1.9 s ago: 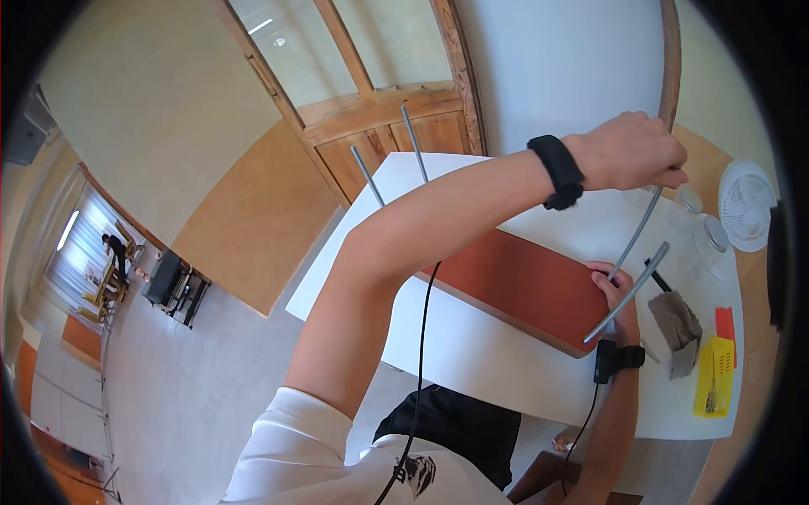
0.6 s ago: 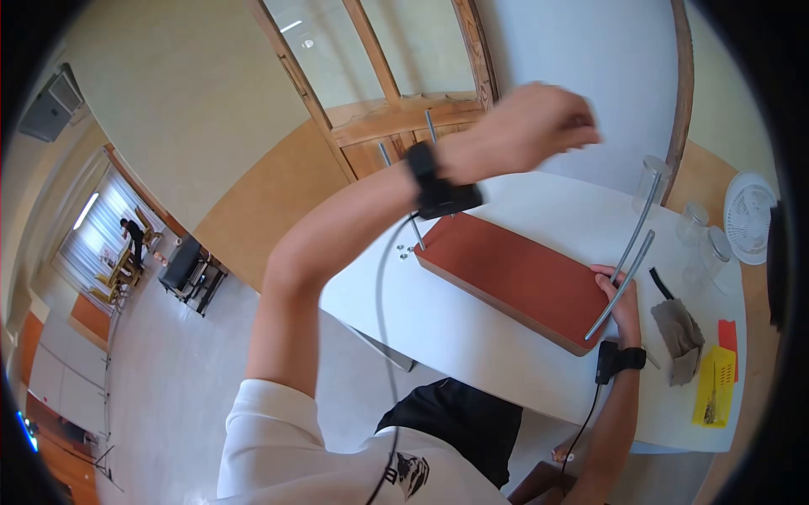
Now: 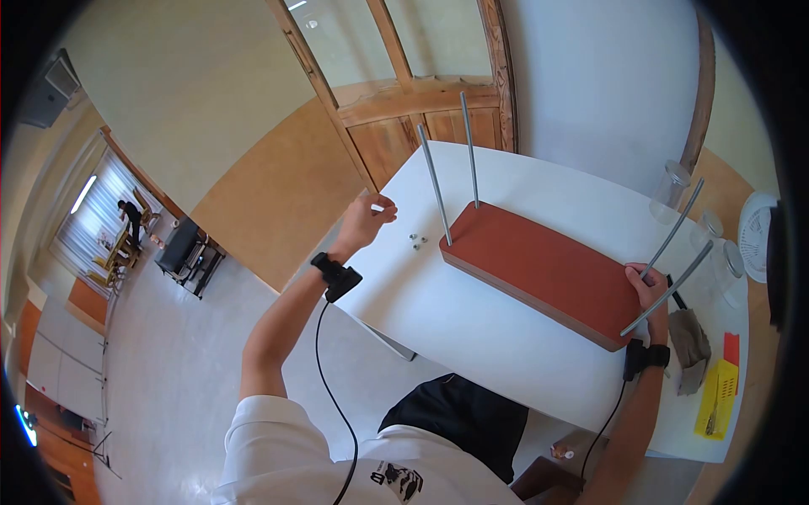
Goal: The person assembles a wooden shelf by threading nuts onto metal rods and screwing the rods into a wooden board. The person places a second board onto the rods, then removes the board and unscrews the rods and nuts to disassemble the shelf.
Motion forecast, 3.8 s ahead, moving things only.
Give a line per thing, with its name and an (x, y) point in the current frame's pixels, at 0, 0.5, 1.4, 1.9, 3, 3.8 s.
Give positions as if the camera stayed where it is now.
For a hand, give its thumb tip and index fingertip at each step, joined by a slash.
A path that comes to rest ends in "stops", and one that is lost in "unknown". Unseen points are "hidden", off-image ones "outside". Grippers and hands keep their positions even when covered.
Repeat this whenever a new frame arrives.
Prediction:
stack of red-brown wooden boards: (544, 270) (544, 270) (543, 267) (552, 260) (559, 215) (396, 150)
left hand: (393, 209)/(390, 208) (415, 223)/(414, 221) (447, 231)/(452, 229) (449, 228)/(457, 224) (435, 164)/(447, 171) (252, 218)/(256, 221)
right hand: (631, 267)/(628, 267) (633, 264)/(630, 262) (639, 293)/(640, 307) (644, 297)/(637, 307) (684, 292)/(677, 280) (548, 113)/(539, 120)

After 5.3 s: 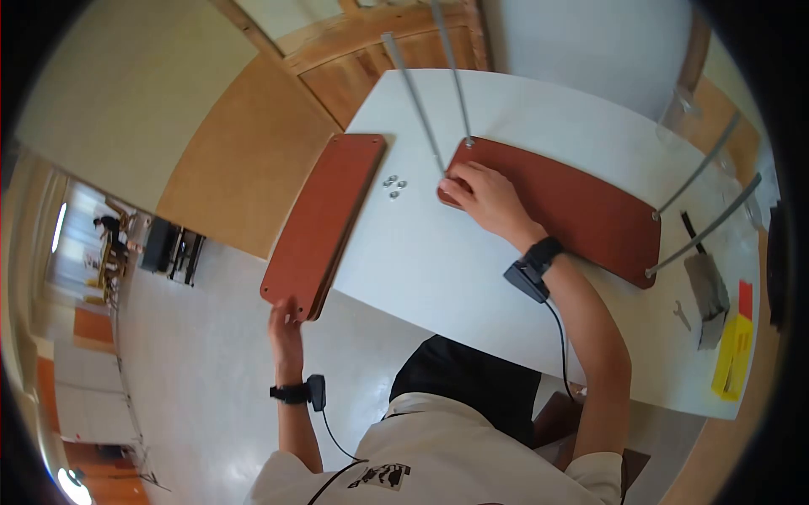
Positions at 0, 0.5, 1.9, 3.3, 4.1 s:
red-brown wooden board with rods: (559, 207) (557, 217) (559, 224) (532, 236) (551, 250)
threaded metal rod: (416, 106) (400, 91) (429, 104) (456, 112) (450, 114)
threaded metal rod: (454, 73) (456, 82) (400, 144) hidden (484, 137)
left hand: (279, 306)/(285, 297) (371, 278)/(375, 267) (404, 186)/(402, 208) (416, 197)/(407, 200) (416, 196)/(415, 215)
right hand: (445, 182)/(456, 185) (430, 182)/(447, 198) (419, 152)/(441, 171) (423, 151)/(455, 145) (439, 148)/(449, 152)

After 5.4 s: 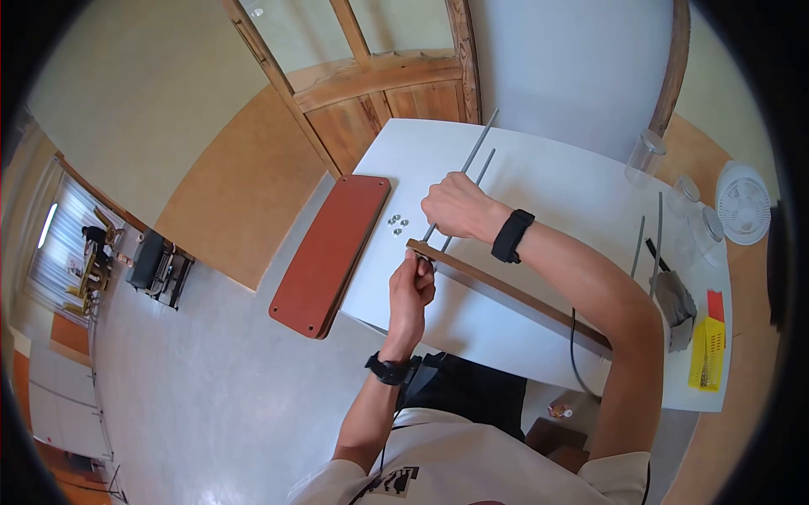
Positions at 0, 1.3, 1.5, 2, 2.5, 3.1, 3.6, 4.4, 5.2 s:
threaded metal rod: (461, 173) (483, 179) (484, 182) (485, 188) (486, 192) (483, 198) (480, 201) (484, 197) (474, 187)
threaded metal rod: (478, 181) (502, 189) (508, 189) (510, 186) (513, 187) hidden hidden hidden (498, 186)
small metal nut: (421, 258) (427, 240) (428, 237) (430, 239) (431, 240) hidden hidden hidden (427, 241)
left hand: (405, 247)/(424, 273) (422, 228)/(431, 261) (420, 234)/(421, 257) (435, 242)/(426, 254) (431, 236)/(424, 237) (431, 242)/(429, 255) (424, 239)/(419, 242) (423, 240)/(420, 243) (417, 232)/(431, 262)

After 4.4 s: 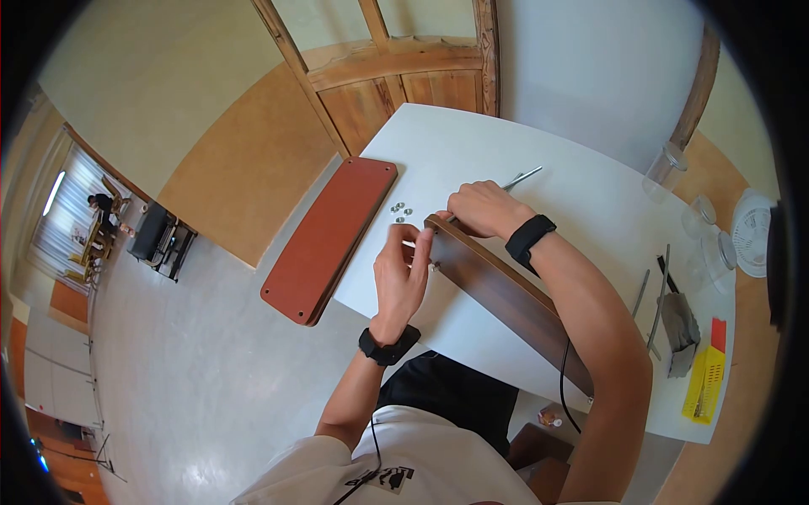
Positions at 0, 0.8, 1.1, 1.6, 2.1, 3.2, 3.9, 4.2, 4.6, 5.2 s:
threaded metal rod: (496, 193) (485, 181) (494, 180) (482, 153) (490, 160) (415, 213) (412, 220) stops
threaded metal rod: hidden (512, 184) (489, 210) (489, 210) (489, 210) (489, 210) (492, 209) (493, 210) stops
small metal nut: hidden (429, 235) (405, 240) (402, 251) stops
left hand: (425, 234)/(422, 236) (419, 224)/(431, 258) (407, 246)/(402, 239) (398, 259)/(402, 251) (404, 190)/(423, 199) (380, 256)/(378, 254) (436, 274)/(428, 273) (435, 271)/(427, 275) (434, 269)/(427, 271) (431, 277)/(423, 271)
right hand: (442, 215)/(467, 215) (438, 201)/(466, 210) (451, 197)/(470, 203) (476, 154)/(474, 155) (440, 170)/(459, 176) (478, 216)/(462, 210) (468, 237)/(462, 235) (475, 238)/(463, 235) stops

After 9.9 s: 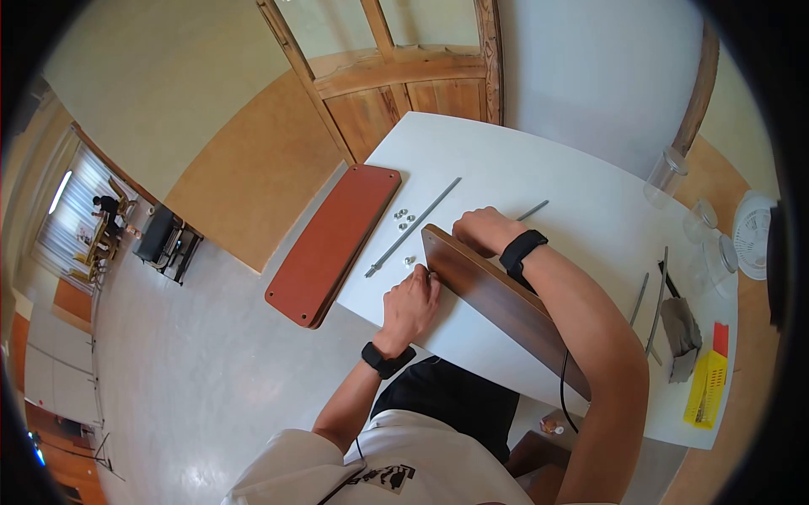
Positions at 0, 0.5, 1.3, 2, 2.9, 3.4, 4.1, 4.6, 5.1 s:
threaded metal rod: (504, 227) (504, 229) (503, 230) (508, 224) (447, 193) (414, 231) (419, 232) stops
small metal nut: (430, 277) (429, 279) hidden hidden (403, 265) (403, 265) (403, 265) hidden hidden
left hand: (435, 275)/(425, 279) (435, 279)/(425, 274) (410, 268)/(398, 277) (408, 265)/(397, 258) (394, 232)/(406, 247) (377, 272)/(373, 277) (408, 270)/(399, 259) (396, 271)/(399, 262) (410, 265)/(402, 243)
right hand: (476, 251)/(469, 246) (476, 250)/(469, 247) (475, 250)/(468, 247) (481, 234)/(481, 240) (454, 204)/(439, 195) (459, 206)/(448, 204) (464, 222)/(456, 221) stops

